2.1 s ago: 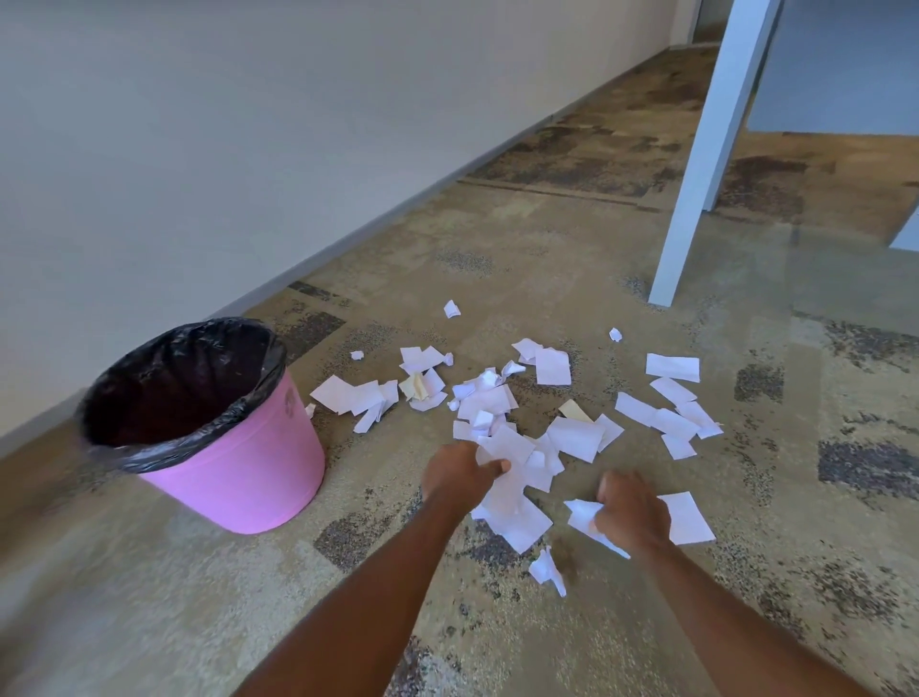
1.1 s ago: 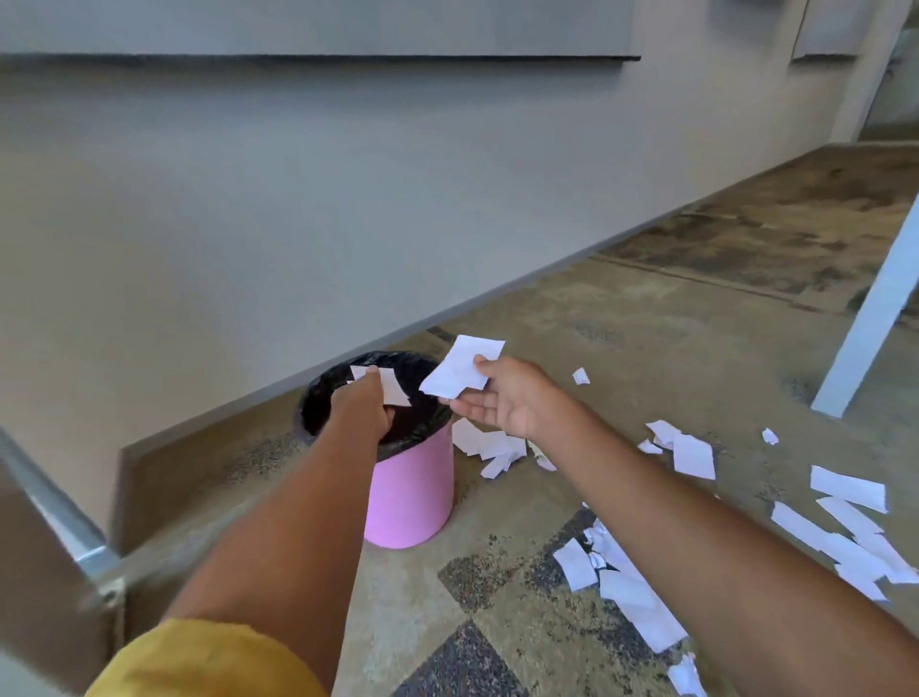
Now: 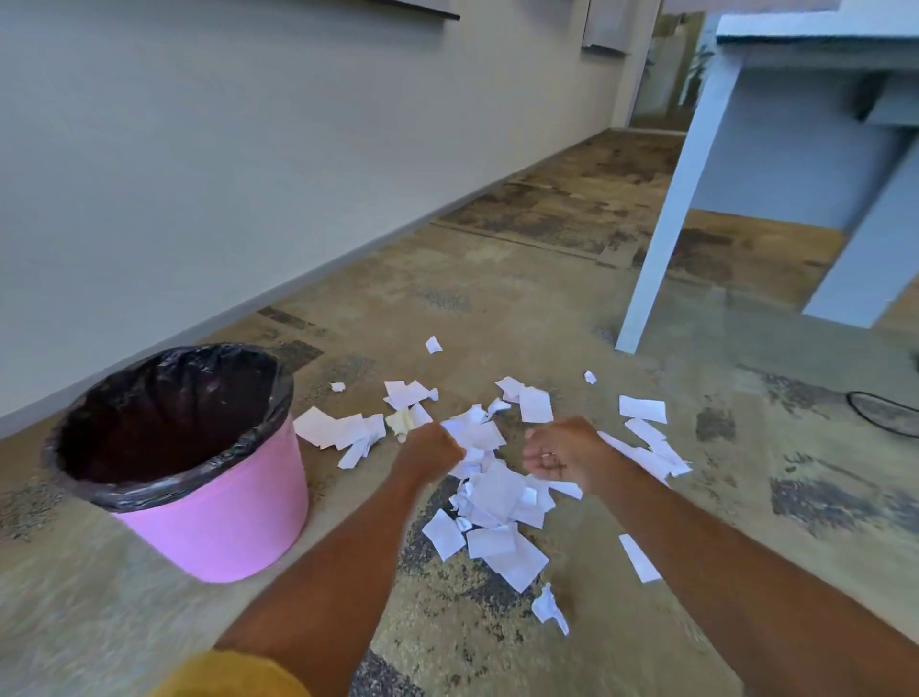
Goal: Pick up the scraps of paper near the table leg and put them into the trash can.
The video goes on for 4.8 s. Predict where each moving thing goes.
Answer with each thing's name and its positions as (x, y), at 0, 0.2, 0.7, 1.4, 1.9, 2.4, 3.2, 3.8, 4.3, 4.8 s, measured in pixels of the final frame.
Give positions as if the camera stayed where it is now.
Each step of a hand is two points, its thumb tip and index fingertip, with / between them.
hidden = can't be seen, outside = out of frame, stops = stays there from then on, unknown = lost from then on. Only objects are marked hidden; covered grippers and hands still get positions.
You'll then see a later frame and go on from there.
crumpled white paper scrap: (549, 608) (549, 608) (553, 589) hidden hidden hidden hidden hidden hidden hidden
bunch of white paper scraps: (640, 558) (640, 558) (640, 558) (634, 546) (644, 548) (645, 549) (538, 473) (432, 385) (226, 364) hidden
left hand: (461, 449)/(451, 459) (464, 521)/(448, 515) (448, 555)/(449, 523) (468, 514)/(479, 522) (497, 561)/(499, 533) (496, 546)/(496, 523) (520, 461)/(519, 468) (433, 387)/(455, 388) (221, 380)/(231, 373) (184, 355)/(205, 360)
right hand: (527, 443)/(526, 446) (539, 531)/(543, 530) (555, 606)/(555, 587) (637, 562)/(650, 540) (643, 563)/(670, 522) (646, 565)/(669, 531) (566, 447)/(574, 470) (445, 377)/(453, 386) (257, 316)/(237, 352) (287, 323)/(266, 362)

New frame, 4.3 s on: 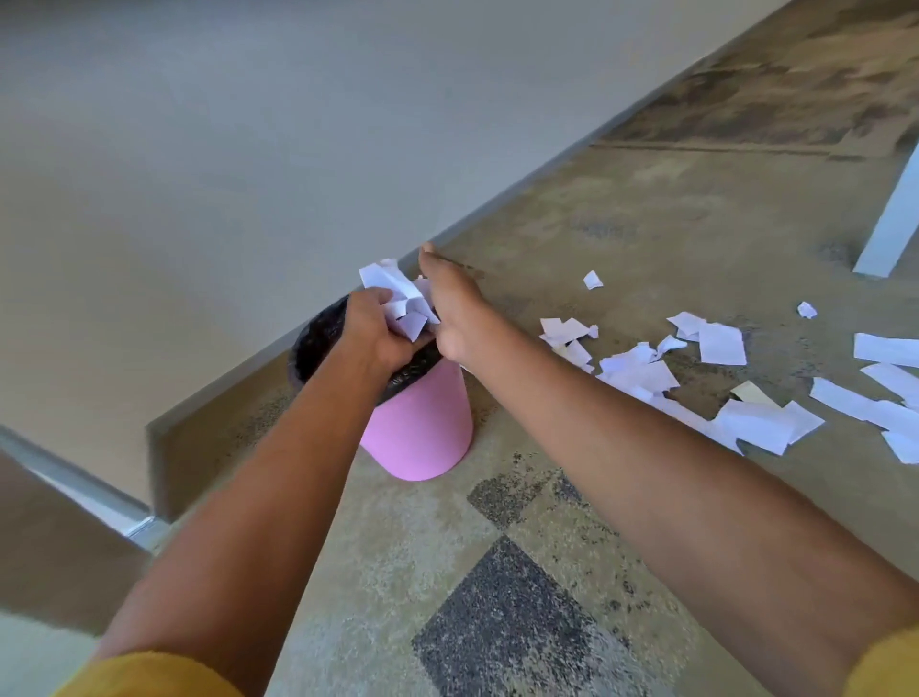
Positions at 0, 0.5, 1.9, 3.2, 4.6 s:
stack of white paper scraps: hidden hidden (666, 490) (667, 440) (471, 296)
left hand: (397, 309)/(404, 303) (369, 289)/(384, 294) (630, 476)/(613, 436) (656, 407)/(643, 417) (439, 309)/(445, 313)
right hand: (422, 250)/(407, 285) (447, 255)/(432, 294) (659, 520)/(677, 470) (670, 528)/(672, 485) (469, 302)/(468, 284)

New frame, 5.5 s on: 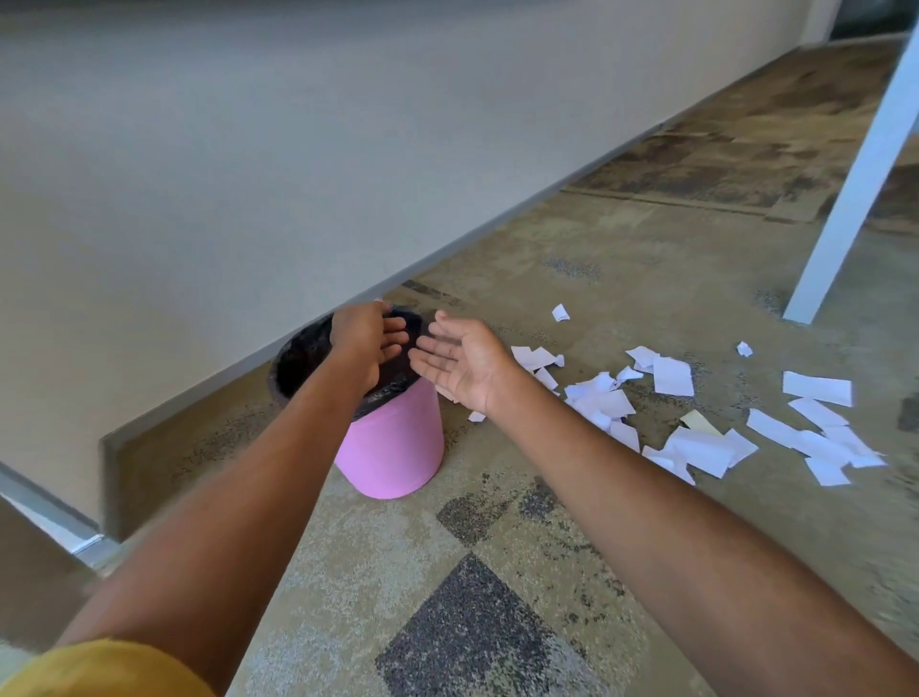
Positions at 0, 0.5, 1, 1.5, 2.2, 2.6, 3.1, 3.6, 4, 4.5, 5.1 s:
bunch of white paper scraps: (615, 428) (615, 428) (626, 442) (631, 449) (614, 446) (615, 442) (576, 386) (458, 334) (350, 369) hidden hidden
left hand: (383, 312)/(393, 311) (554, 362)/(561, 364) (603, 457)/(598, 426) (623, 491)/(612, 441) (575, 452)/(585, 437) (571, 445)/(575, 432) (546, 379)/(555, 393) (449, 314)/(457, 320) (361, 327)/(366, 344) (381, 307)/(392, 317) (567, 364)/(569, 371)
right hand: (433, 320)/(428, 332) (620, 415)/(618, 411) (643, 498)/(641, 463) (660, 476)/(654, 451) (625, 493)/(626, 475) (627, 468)/(629, 456) (580, 369)/(574, 370) (487, 304)/(482, 311) (402, 286)/(401, 316) (436, 302)/(424, 328) (651, 359)/(624, 375)

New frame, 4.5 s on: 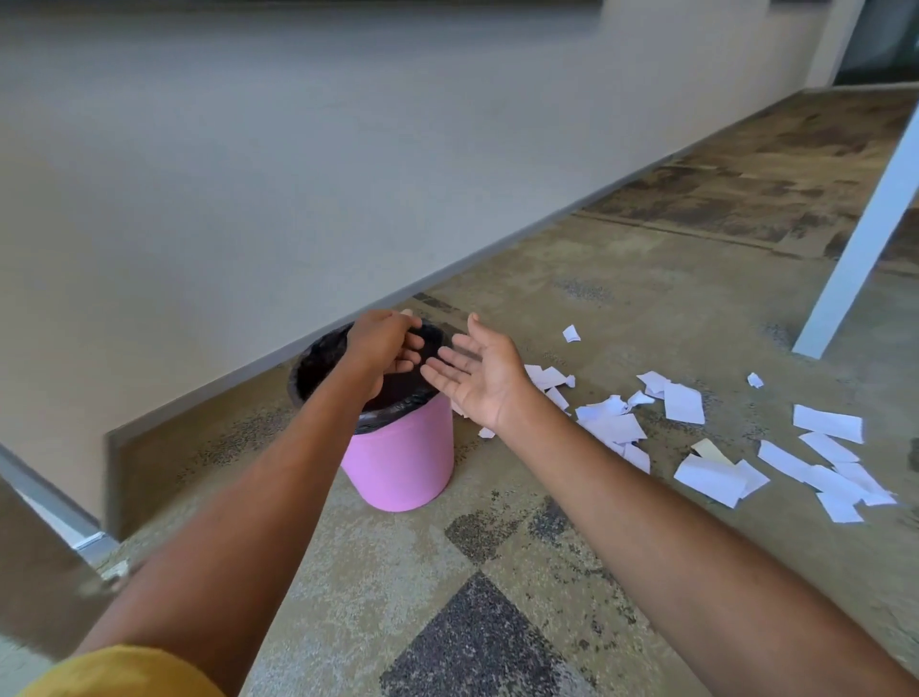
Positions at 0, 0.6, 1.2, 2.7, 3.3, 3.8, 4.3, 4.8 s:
small bunch of white paper scraps: (633, 457) (633, 457) (646, 481) (631, 460) (638, 461) (637, 466) (601, 349) (434, 333)
left hand: (406, 319)/(416, 329) (585, 386)/(587, 393) (637, 505)/(610, 488) (596, 472)/(599, 459) (599, 472)/(605, 465) (605, 476)/(603, 474) (572, 362)/(574, 364) (413, 338)/(411, 335)
right hand: (464, 318)/(447, 343) (669, 385)/(641, 400) (649, 492)/(642, 493) (638, 469)/(636, 453) (652, 478)/(636, 453) (634, 485)/(621, 482) (586, 359)/(569, 357) (436, 292)/(415, 316)

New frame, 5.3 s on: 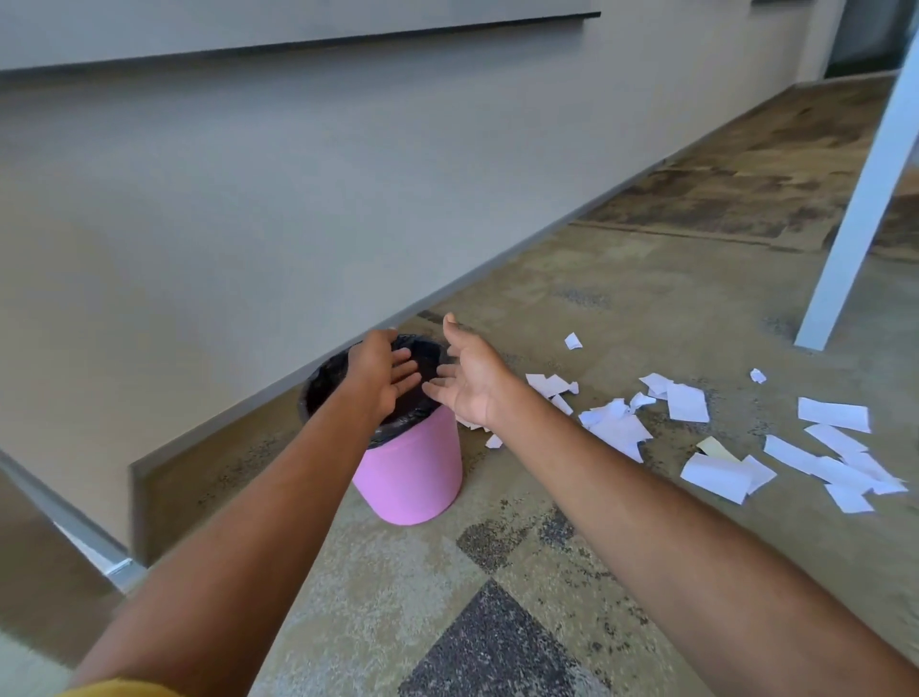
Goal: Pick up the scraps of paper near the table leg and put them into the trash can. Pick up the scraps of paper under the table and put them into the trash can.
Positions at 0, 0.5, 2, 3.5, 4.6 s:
bunch of white and cream paper scraps: (724, 473) hidden (743, 465) (733, 468) (548, 370)
left hand: (396, 337)/(396, 341) (581, 347)/(590, 350) (743, 483)/(732, 452) (719, 499)/(721, 468) (552, 374)/(556, 365)
right hand: (441, 317)/(442, 351) (642, 354)/(625, 382) (780, 503)/(759, 467) (756, 520)/(755, 499) (566, 373)/(552, 362)

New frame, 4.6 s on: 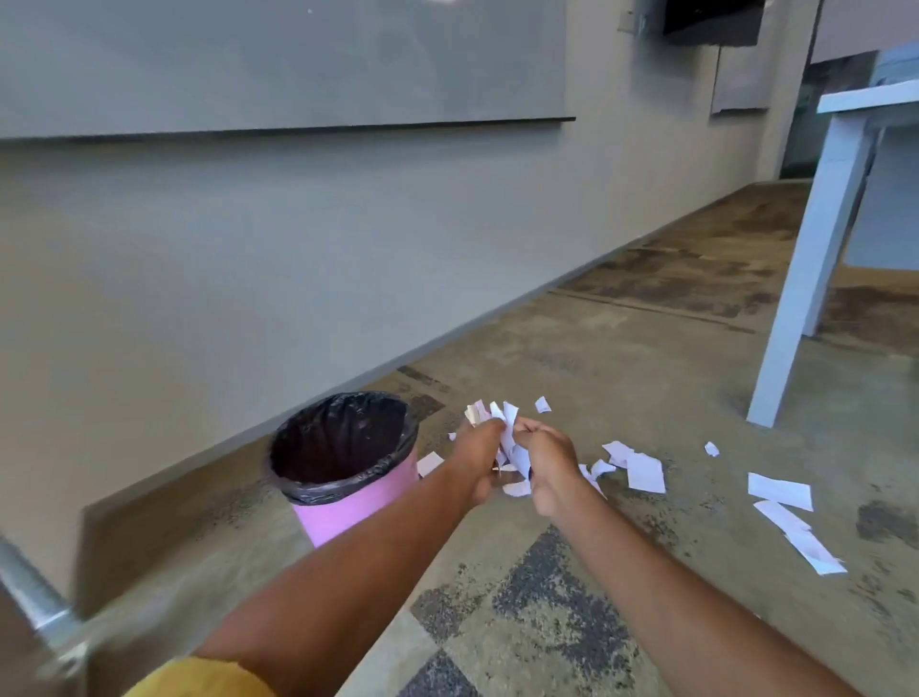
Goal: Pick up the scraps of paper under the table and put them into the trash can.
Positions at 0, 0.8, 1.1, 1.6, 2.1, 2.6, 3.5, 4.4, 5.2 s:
bunch of white and cream paper scraps: (501, 435) (341, 423) (328, 425) hidden hidden hidden hidden hidden hidden
white paper strip: (816, 552) (816, 552) (816, 552) (816, 552) (816, 552) (816, 552) (816, 552) (796, 552) (773, 596)
left hand: (504, 440)/(508, 431) (335, 389)/(357, 399) (310, 380)/(351, 399) (323, 387)/(328, 415) (425, 378)/(439, 392) (586, 469)/(587, 475) (598, 533)/(564, 506) (562, 515)/(559, 522) (548, 509)/(545, 507)
right hand: (516, 439)/(504, 428) (355, 361)/(324, 398) (345, 364)/(318, 404) (383, 377)/(362, 399) (474, 387)/(442, 407) (638, 518)/(644, 525) (767, 597)/(764, 599) (826, 574)/(818, 566) (771, 621)/(756, 622)

